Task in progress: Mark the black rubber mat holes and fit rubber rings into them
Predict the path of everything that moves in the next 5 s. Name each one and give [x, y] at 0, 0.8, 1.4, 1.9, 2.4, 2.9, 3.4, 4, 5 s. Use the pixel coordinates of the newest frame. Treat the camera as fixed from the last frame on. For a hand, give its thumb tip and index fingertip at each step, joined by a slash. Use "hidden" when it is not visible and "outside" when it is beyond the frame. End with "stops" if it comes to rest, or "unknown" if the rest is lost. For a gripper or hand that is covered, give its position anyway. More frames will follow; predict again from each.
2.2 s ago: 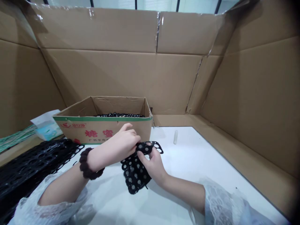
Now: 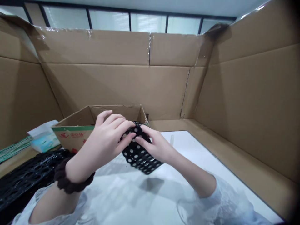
black perforated rubber sheet: [141, 153] [135, 149] [139, 139] [142, 148] [149, 148] [148, 150] [149, 153] [142, 160] [145, 158]
left hand: [133, 133]/[133, 129] [79, 106]/[80, 94] [133, 126]/[133, 124] [124, 119]/[125, 121] [133, 131]/[134, 126] [102, 112]/[103, 105] [143, 152]/[144, 142] [138, 153]/[138, 155] [141, 153]/[143, 152]
right hand: [137, 138]/[134, 136] [139, 133]/[131, 137] [138, 123]/[140, 123] [140, 132]/[138, 133] [149, 132]/[149, 130] [153, 141]/[150, 137] [147, 144]/[147, 141] [144, 155]/[142, 159] [146, 154]/[146, 154]

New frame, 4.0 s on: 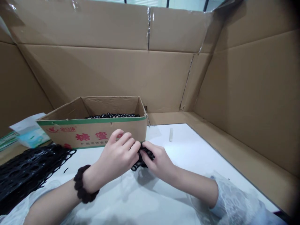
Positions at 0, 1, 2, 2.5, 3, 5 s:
black perforated rubber sheet: [142, 157] [144, 154] [137, 153] [144, 151] [141, 153] [143, 154]
left hand: [137, 149]/[136, 151] [140, 149]/[143, 147] [121, 130]/[124, 131] [135, 144]/[135, 138] [115, 121]/[114, 121] unknown
right hand: [143, 151]/[142, 155] [145, 150]/[145, 149] [146, 156]/[150, 157] [151, 148]/[153, 149] [143, 157]/[151, 153] [146, 154]/[150, 151]

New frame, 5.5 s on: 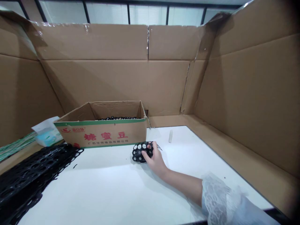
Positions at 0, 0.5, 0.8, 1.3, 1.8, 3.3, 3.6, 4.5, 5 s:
black perforated rubber sheet: [142, 152] [141, 152] [143, 150] [145, 148] [137, 157] [138, 163] [142, 161] [133, 167] [134, 172]
right hand: [145, 152]/[149, 149] [144, 151]/[148, 149] [146, 148]/[150, 146] [145, 145]/[149, 140] [140, 156]/[140, 157] [141, 155]/[143, 157] [144, 151]/[144, 154] [136, 163]/[140, 171] [139, 160]/[143, 165]

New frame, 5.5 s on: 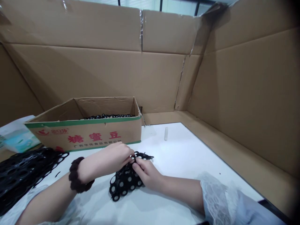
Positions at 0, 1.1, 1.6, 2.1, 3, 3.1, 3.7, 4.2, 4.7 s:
black perforated rubber sheet: [127, 178] [129, 168] [128, 170] [131, 164] [129, 165] [129, 165] [128, 166] [131, 161] [132, 166]
left hand: [131, 155]/[126, 162] [128, 146]/[127, 151] unknown
right hand: [134, 163]/[139, 170] [135, 161]/[141, 169] [132, 167]/[133, 174] [139, 156]/[138, 161] [135, 161]/[135, 167] [135, 161]/[137, 170] [137, 160]/[141, 167] [142, 153]/[145, 160] [140, 155]/[139, 159]

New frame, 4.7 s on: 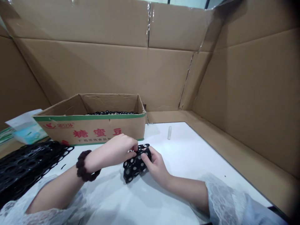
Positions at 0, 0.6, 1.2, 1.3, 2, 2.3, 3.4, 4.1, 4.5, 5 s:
black perforated rubber sheet: [136, 162] [135, 159] [133, 168] [134, 166] [136, 157] [136, 167] [140, 162] [139, 164] [137, 161] [136, 163]
black rubber ring: hidden [138, 145] [89, 95] hidden hidden hidden hidden hidden hidden hidden
left hand: [136, 150]/[134, 153] [137, 144]/[139, 145] [95, 98]/[96, 94] [90, 100]/[93, 96] [131, 135]/[134, 136] [96, 99]/[87, 89] [85, 101]/[80, 86] [136, 150]/[130, 155] [91, 101]/[93, 93] [122, 135]/[117, 138]
right hand: [144, 152]/[143, 156] [147, 153]/[147, 154] [142, 163]/[143, 162] [143, 160]/[143, 160] [145, 158]/[144, 159] [146, 157]/[146, 158] [149, 151]/[146, 152] [147, 153]/[144, 154] [144, 155]/[142, 157] [144, 153]/[142, 157]

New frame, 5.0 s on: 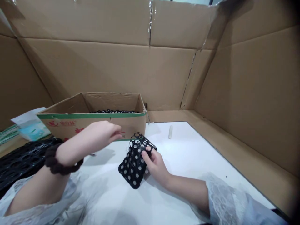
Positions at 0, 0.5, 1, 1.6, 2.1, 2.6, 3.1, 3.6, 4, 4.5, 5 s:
black perforated rubber sheet: [136, 161] [136, 161] [136, 162] [138, 161] [130, 167] [132, 159] [136, 162] [138, 159] [139, 159] [139, 162] [137, 164]
left hand: [122, 133]/[117, 136] [95, 150]/[95, 151] [99, 95]/[100, 89] [137, 150]/[135, 153] [104, 110]/[108, 98] [140, 153]/[139, 147] [140, 152]/[139, 153] [136, 149]/[142, 149] [138, 148]/[139, 148] [140, 149]/[140, 147] [141, 149]/[142, 147]
right hand: [144, 152]/[142, 155] [142, 152]/[143, 157] [143, 152]/[143, 157] [141, 155]/[141, 157] [135, 163]/[136, 164] [140, 152]/[142, 150] [140, 156]/[142, 155] [142, 153]/[140, 153] [144, 153]/[138, 151] [142, 149]/[145, 154] [143, 151]/[138, 149]

